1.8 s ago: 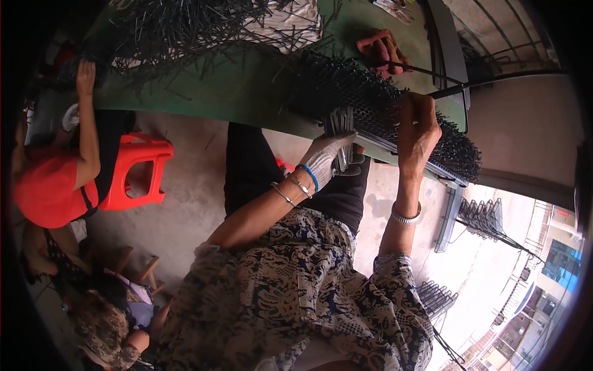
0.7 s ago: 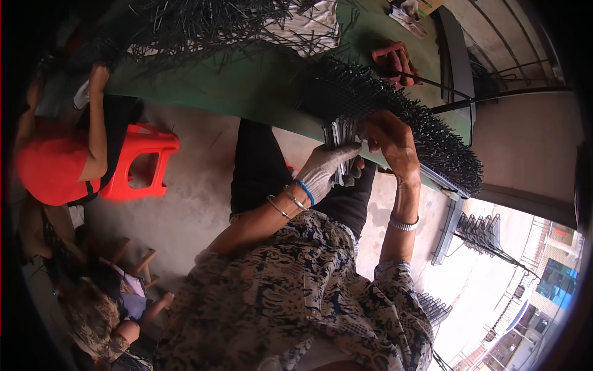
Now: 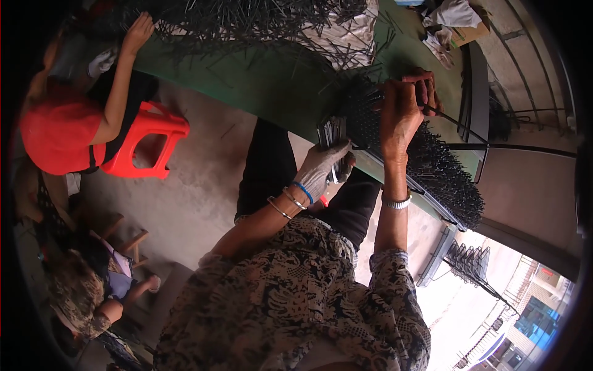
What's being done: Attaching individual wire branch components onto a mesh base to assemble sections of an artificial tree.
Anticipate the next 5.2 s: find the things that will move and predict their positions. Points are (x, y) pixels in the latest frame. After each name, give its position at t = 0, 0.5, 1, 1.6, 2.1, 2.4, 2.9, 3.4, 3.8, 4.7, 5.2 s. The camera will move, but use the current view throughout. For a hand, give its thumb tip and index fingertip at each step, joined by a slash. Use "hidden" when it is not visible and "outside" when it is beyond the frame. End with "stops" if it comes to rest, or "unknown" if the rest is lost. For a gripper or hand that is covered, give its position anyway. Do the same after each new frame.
left hand: (349, 142)/(350, 150) (345, 141)/(348, 147) (344, 142)/(346, 146) (344, 135)/(349, 138) (353, 139)/(355, 141) (350, 137)/(351, 139) (354, 136)/(355, 142) (352, 139)/(353, 147) (356, 141)/(358, 146) (360, 141)/(360, 143) (350, 134)/(351, 138)
right hand: (390, 86)/(389, 84) (379, 82)/(379, 80) (388, 81)/(385, 78) (366, 85)/(365, 78) (364, 124)/(360, 121) (364, 124)/(361, 118) (396, 95)/(398, 91) (370, 89)/(370, 85) (370, 120)/(365, 120) (373, 122)/(368, 122) (406, 107)/(402, 107)

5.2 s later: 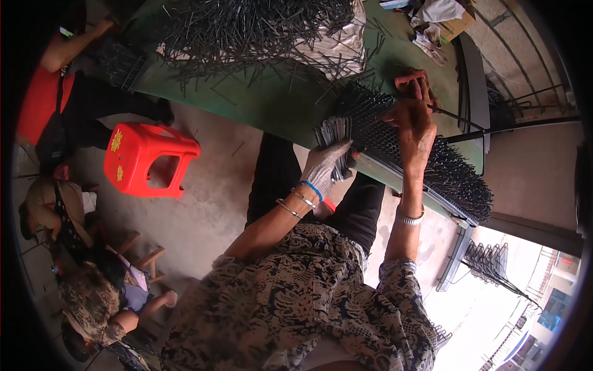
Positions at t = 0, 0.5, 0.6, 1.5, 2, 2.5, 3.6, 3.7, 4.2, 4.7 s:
bundle of dark wire branch pieces: (336, 143) (337, 149) (338, 150) (339, 152) (338, 152) (338, 153) (343, 153) (342, 152) (348, 155) (347, 155)
left hand: (348, 140)/(350, 144) (349, 146)/(352, 151) (349, 148)/(353, 151) (352, 151)/(354, 155) (350, 151)/(352, 154) (350, 152)/(353, 156) (359, 152)/(361, 154) stops
right hand: (397, 107)/(394, 107) (393, 95)/(391, 96) (392, 96)/(390, 96) (383, 96)/(382, 95) (387, 95)/(386, 94) (379, 100)/(378, 97) (367, 136)/(364, 135) (373, 134)/(370, 134) (401, 103)/(403, 99) (401, 101)/(401, 99)

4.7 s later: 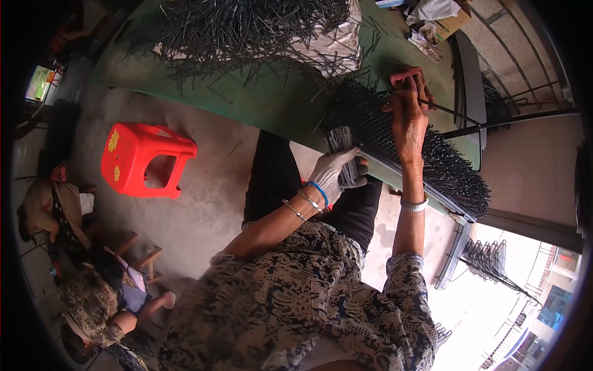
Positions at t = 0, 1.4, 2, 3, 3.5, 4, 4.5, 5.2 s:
right hand: (397, 97)/(396, 95) (365, 128)/(364, 128) (371, 135)/(367, 134) (407, 106)/(404, 103) (406, 107)/(403, 104) (396, 109)/(394, 105) (390, 111)/(390, 107) (389, 104)/(389, 102)

